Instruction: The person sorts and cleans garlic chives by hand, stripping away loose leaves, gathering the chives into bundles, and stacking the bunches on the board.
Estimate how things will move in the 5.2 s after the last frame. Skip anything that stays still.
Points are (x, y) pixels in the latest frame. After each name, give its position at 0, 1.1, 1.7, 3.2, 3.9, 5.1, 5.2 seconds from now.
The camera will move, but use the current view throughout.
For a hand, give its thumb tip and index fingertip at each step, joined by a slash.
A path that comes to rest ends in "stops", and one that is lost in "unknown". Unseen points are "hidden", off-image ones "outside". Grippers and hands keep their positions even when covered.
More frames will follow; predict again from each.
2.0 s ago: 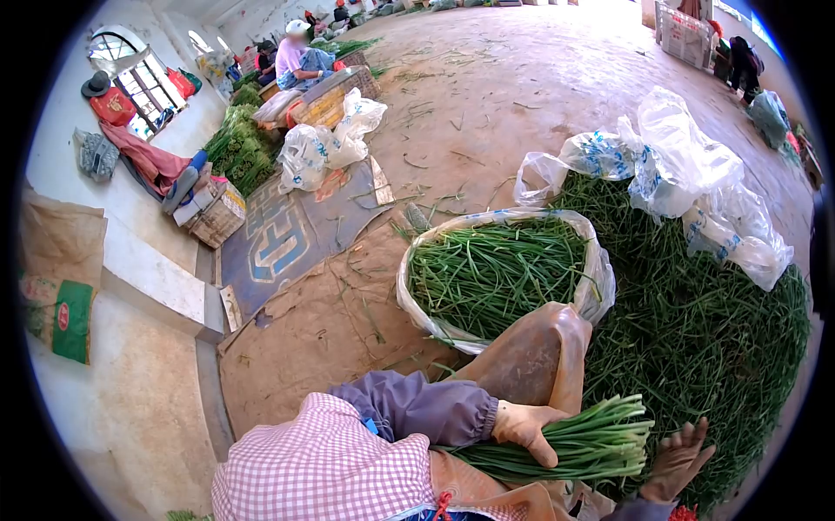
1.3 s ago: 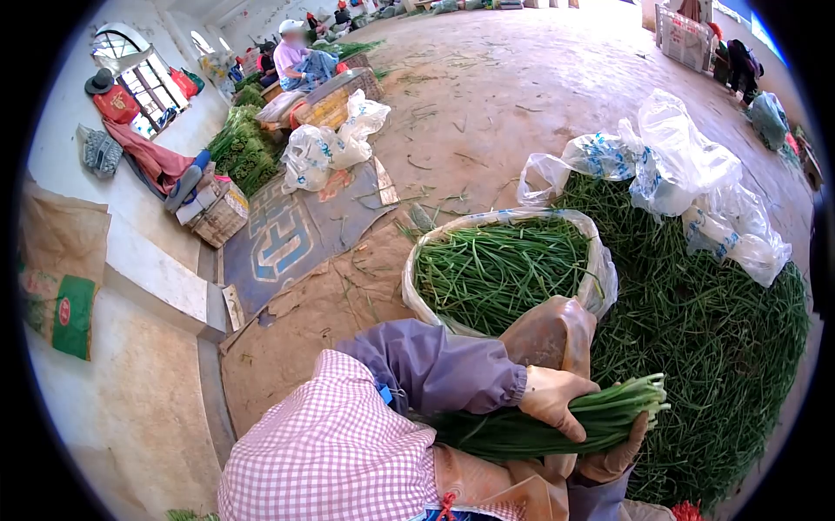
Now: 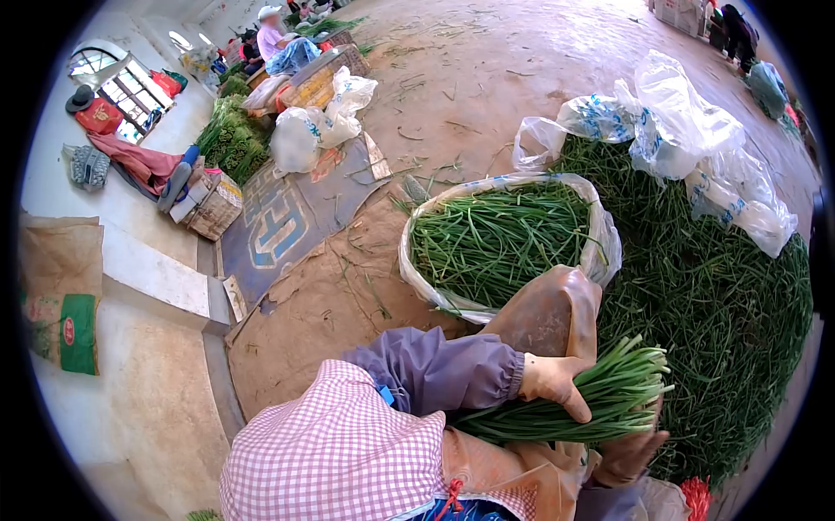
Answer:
bunch of garlic chives: (578, 402) (584, 409) (601, 418) (604, 426) (599, 424) (609, 420) (609, 423)
left hand: (582, 424)/(614, 394) (584, 412)/(604, 387) (607, 425)/(615, 407) (608, 431)/(619, 412) (603, 408)/(608, 416) (615, 450)/(629, 428) (621, 451)/(640, 426)
right hand: (671, 431)/(659, 382) (624, 396)/(631, 394) (716, 400)/(695, 367) (653, 453)/(654, 418) (639, 446)/(657, 432) (659, 419)/(666, 389) (676, 421)/(672, 393)

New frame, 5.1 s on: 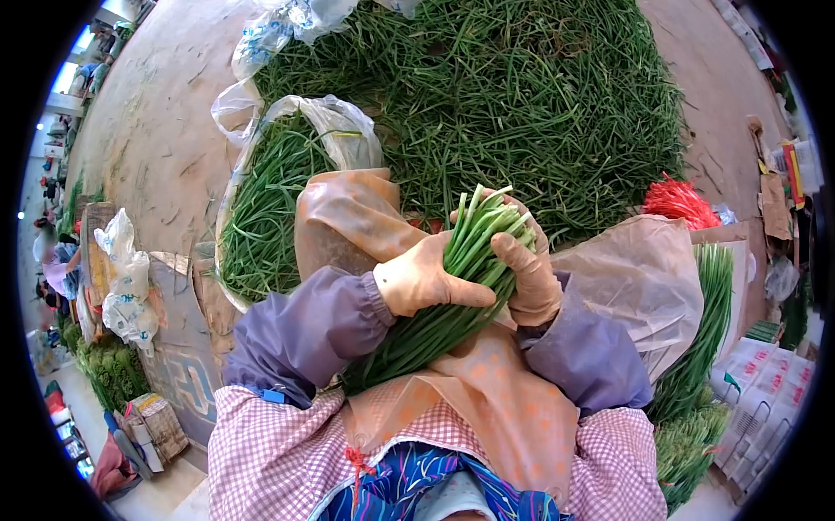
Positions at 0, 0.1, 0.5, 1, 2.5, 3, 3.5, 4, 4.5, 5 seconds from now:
bunch of garlic chives: (454, 284) (460, 282) (462, 281) (475, 280) (720, 295) (711, 296) stops
left hand: (495, 302)/(499, 256) (501, 299)/(507, 244) (495, 293)/(510, 240) (495, 306)/(519, 253) (726, 316)/(736, 294) (715, 313)/(721, 291) stops
right hand: (503, 235)/(486, 190) (531, 213)/(501, 185) (481, 209)/(462, 205) (508, 259)/(530, 199) (688, 383)/(684, 388) (679, 413)/(672, 409) (660, 383)/(653, 386) (665, 382)/(650, 388) (667, 401)/(661, 397) (682, 404)/(682, 400)

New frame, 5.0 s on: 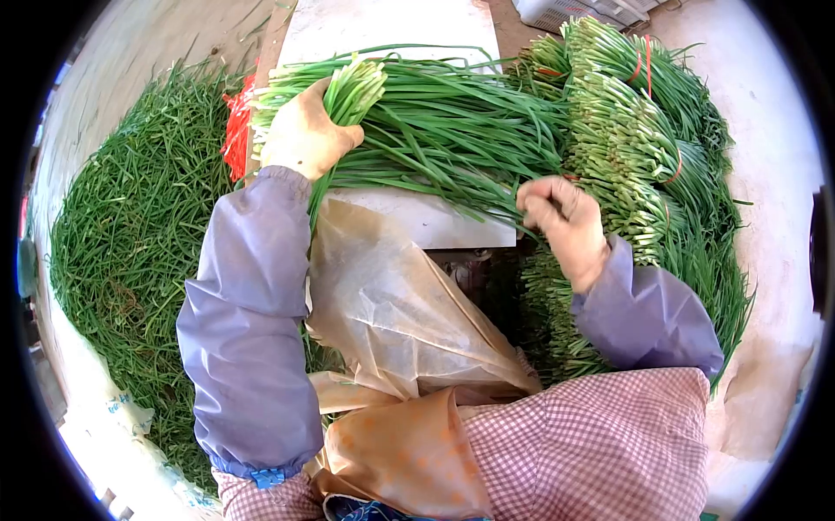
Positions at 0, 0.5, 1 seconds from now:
right hand: (526, 201)/(519, 197) (504, 189)/(504, 177) (489, 180)/(494, 176)

